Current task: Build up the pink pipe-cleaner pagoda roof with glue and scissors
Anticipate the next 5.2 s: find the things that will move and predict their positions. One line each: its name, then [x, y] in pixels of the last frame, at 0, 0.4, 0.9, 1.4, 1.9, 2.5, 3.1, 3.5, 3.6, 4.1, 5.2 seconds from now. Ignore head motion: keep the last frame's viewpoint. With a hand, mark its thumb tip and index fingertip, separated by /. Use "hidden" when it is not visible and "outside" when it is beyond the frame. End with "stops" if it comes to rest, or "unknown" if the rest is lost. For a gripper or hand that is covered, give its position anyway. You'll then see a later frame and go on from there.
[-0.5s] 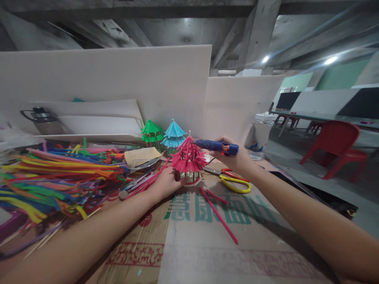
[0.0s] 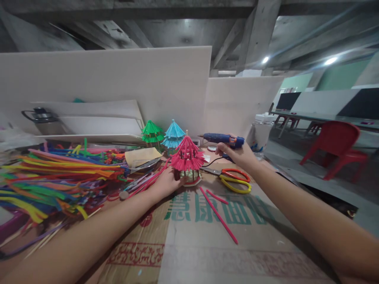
blue hot glue gun: [224, 140] [219, 146] [212, 149] [211, 150] [214, 149] stops
long pink pipe cleaner: [219, 216] [219, 216] [219, 216] [219, 216] [219, 216] [226, 204] [208, 162] [207, 176] stops
right hand: [217, 144]/[220, 146] [211, 151]/[215, 149] [209, 155]/[210, 154] [212, 157]/[214, 153] [208, 188]/[217, 190] [214, 195]/[219, 197] [201, 144]/[207, 153] [200, 156]/[202, 163] [200, 156]/[202, 163] [199, 156]/[201, 162] [198, 152]/[202, 160]

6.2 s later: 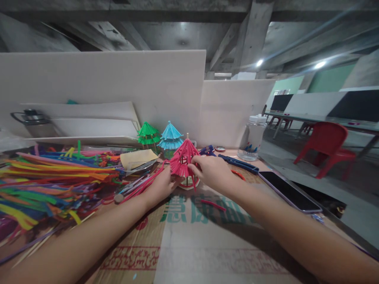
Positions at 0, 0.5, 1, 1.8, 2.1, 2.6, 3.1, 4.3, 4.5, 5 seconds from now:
left hand: [185, 177]/[184, 166] [187, 178]/[186, 171] [188, 179]/[186, 171] [178, 183]/[181, 182] [179, 166]/[171, 173] [189, 148]/[186, 135] [190, 157]/[194, 145] [192, 153]/[193, 143] [194, 152]/[193, 144] [195, 148]/[193, 146]
right hand: [189, 164]/[194, 167] [195, 158]/[193, 157] [195, 157]/[191, 158] [211, 146]/[213, 150] [207, 147]/[205, 148] [201, 150]/[201, 150] [200, 154]/[195, 154] [211, 141]/[213, 144] [214, 150]/[215, 154] [209, 165]/[211, 169]

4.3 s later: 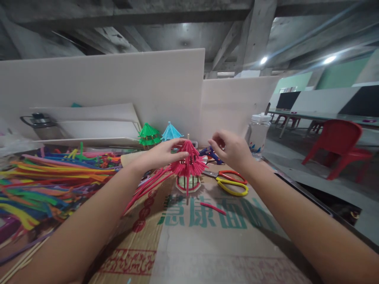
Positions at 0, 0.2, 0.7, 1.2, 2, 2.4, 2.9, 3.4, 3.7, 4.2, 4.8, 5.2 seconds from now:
pink pipe-cleaner pagoda: [188, 166] [189, 166] [189, 165] [188, 169] [190, 175] [190, 176] [191, 176] [193, 175] stops
long pink pipe cleaner: [188, 175] [188, 175] [189, 175] [194, 176] [180, 180] [179, 180] [179, 182] [177, 175] hidden hidden hidden [177, 172]
left hand: [190, 154]/[191, 144] [192, 153]/[191, 145] [193, 149]/[192, 146] [194, 145]/[192, 146] [193, 146]/[194, 149] [193, 145]/[192, 151] [193, 146]/[194, 149] [192, 145]/[191, 142] [202, 168]/[198, 166] [193, 167]/[191, 169] [202, 150]/[199, 156] [196, 149]/[186, 158]
right hand: [210, 142]/[212, 145] [214, 151]/[215, 155] [209, 167]/[211, 170] [208, 167]/[209, 169] [209, 166]/[209, 170] [209, 166]/[209, 169] [209, 167]/[210, 170] [208, 170]/[209, 169] [207, 169]/[210, 170] [207, 168]/[210, 170] stops

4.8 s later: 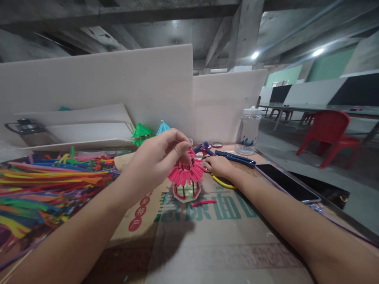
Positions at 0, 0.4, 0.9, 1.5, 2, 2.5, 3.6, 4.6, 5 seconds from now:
pink pipe-cleaner pagoda: [187, 171] [186, 170] [185, 169] [184, 172] [184, 169] [179, 174] stops
long pink pipe cleaner: hidden [168, 168] [168, 167] [180, 175] [182, 179] [172, 184] [172, 184] [172, 184] [168, 180]
left hand: [190, 144]/[189, 150] [183, 143]/[175, 152] [173, 138]/[175, 137] [183, 145]/[184, 147] [180, 142]/[177, 146] [181, 143]/[180, 147] stops

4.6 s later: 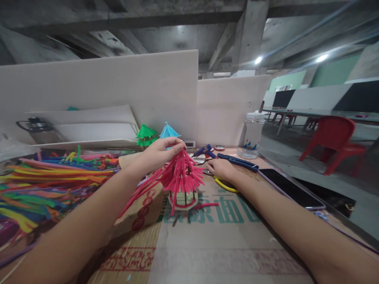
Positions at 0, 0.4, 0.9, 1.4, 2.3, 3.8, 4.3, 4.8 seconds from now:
pink pipe-cleaner pagoda: [183, 177] [185, 175] [185, 176] [183, 175] [183, 175] [185, 175] [189, 171] [189, 167]
red and yellow handled scissors: [218, 180] [218, 180] [218, 180] [218, 180] [218, 180] hidden [227, 167] [244, 154]
long pink pipe cleaner: [176, 185] [172, 181] [173, 182] [182, 184] [183, 185] [186, 186] [188, 181] [188, 175]
left hand: [185, 145]/[184, 151] [184, 144]/[186, 149] [186, 147]/[183, 150] [185, 144]/[180, 149] [184, 145]/[184, 149] [174, 198]/[180, 185] [184, 192]/[186, 185] unknown

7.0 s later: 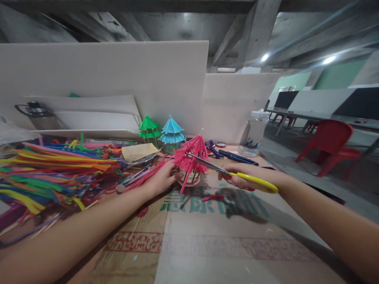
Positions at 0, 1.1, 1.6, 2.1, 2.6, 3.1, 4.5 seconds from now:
pink pipe-cleaner pagoda: [192, 159] [193, 159] [188, 159] [189, 159] [189, 159] [189, 159] [183, 153]
blue hot glue gun: [210, 146] [210, 146] [210, 146] [210, 146] [210, 146] [207, 144] [217, 155]
red and yellow handled scissors: [229, 174] [226, 176] [238, 155] [229, 173] [231, 177] stops
long pink pipe cleaner: [189, 169] [185, 225] stops
left hand: [183, 174]/[180, 173] [183, 175]/[180, 174] [183, 176]/[181, 174] [183, 175]/[182, 172] [181, 174]/[183, 168] [182, 174]/[183, 169] [177, 170]/[179, 162]
right hand: [229, 180]/[222, 182] [218, 184]/[219, 182] [227, 160]/[228, 158] [228, 176]/[225, 169] [224, 160]/[223, 153] [206, 150]/[208, 148] [209, 164]/[211, 164]

